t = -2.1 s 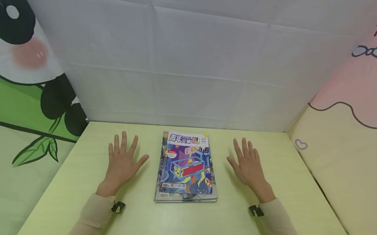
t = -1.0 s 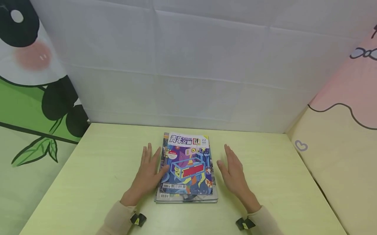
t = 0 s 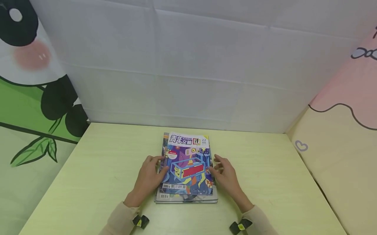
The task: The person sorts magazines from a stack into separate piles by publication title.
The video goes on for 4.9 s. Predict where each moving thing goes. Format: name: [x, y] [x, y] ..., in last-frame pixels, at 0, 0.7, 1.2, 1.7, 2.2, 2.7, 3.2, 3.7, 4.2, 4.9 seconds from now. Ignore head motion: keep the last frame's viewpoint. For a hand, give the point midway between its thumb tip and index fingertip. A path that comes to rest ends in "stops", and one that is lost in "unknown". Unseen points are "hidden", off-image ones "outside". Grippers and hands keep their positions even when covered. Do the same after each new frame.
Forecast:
purple illustrated magazine: [187, 164] [187, 164] [191, 164] [192, 164] [193, 164] [196, 163] [204, 163] [215, 161] [223, 161] [238, 164]
left hand: [161, 162] [159, 165] [164, 167] [165, 167] [167, 166] [170, 165] [178, 166] [189, 164] [197, 163] [212, 169]
right hand: [207, 161] [205, 165] [206, 165] [206, 163] [208, 162] [210, 161] [218, 160] [230, 158] [238, 158] [253, 163]

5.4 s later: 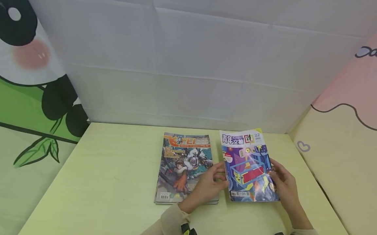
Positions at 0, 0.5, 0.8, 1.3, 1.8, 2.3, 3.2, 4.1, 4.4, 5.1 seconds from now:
left hand: [222, 172] [226, 174] [227, 175] [226, 175] [229, 178] [230, 177] [220, 172] [165, 154] [157, 154] [155, 156]
right hand: [264, 164] [266, 164] [265, 166] [264, 167] [264, 169] [264, 170] [265, 169] [238, 163] [232, 162] [218, 159]

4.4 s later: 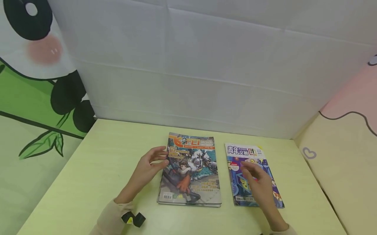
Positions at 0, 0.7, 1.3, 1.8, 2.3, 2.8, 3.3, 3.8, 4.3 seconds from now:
left hand: [162, 154] [159, 156] [158, 162] [160, 165] [161, 165] [164, 165] [164, 167] stops
right hand: [236, 165] [223, 161] [216, 166] [213, 170] stops

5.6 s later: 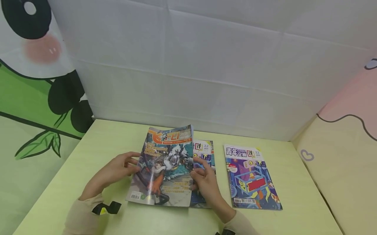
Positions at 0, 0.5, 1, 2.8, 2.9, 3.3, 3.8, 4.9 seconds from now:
gray magazine with orange title: [165, 166] [149, 167] [135, 166] [126, 168] stops
left hand: [135, 161] [118, 160] [104, 160] [95, 162] [95, 162] [95, 158] [104, 148] [147, 152]
right hand: [186, 164] [170, 164] [156, 163] [142, 174] [142, 174] [141, 175] [154, 165] [205, 162]

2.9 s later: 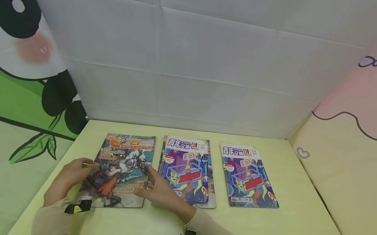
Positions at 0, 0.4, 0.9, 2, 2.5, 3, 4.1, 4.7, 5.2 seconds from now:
purple illustrated magazine: [184, 169] [184, 169] [184, 169] [184, 169] [184, 169] [185, 169] [192, 169] stops
left hand: [90, 164] [90, 160] [99, 149] [143, 153] [156, 167] [158, 169] [163, 169] [166, 170] [166, 171]
right hand: [137, 175] [137, 176] [149, 166] [202, 161] [207, 162] stops

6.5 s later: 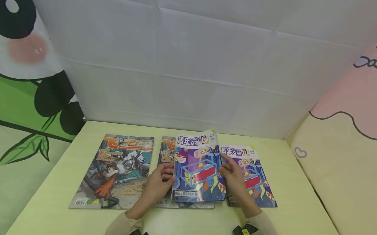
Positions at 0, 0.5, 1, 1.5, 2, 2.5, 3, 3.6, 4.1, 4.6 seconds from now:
purple illustrated magazine: [198, 166] [210, 164] [223, 162] [235, 163] [243, 165] [251, 168] [251, 171] [250, 173] stops
left hand: [170, 171] [183, 170] [195, 170] [207, 171] [217, 174] [224, 176] [227, 179] stops
right hand: [215, 160] [227, 157] [237, 156] [248, 157] [257, 160] [262, 162] [262, 165] [260, 166] [260, 169] [262, 170]

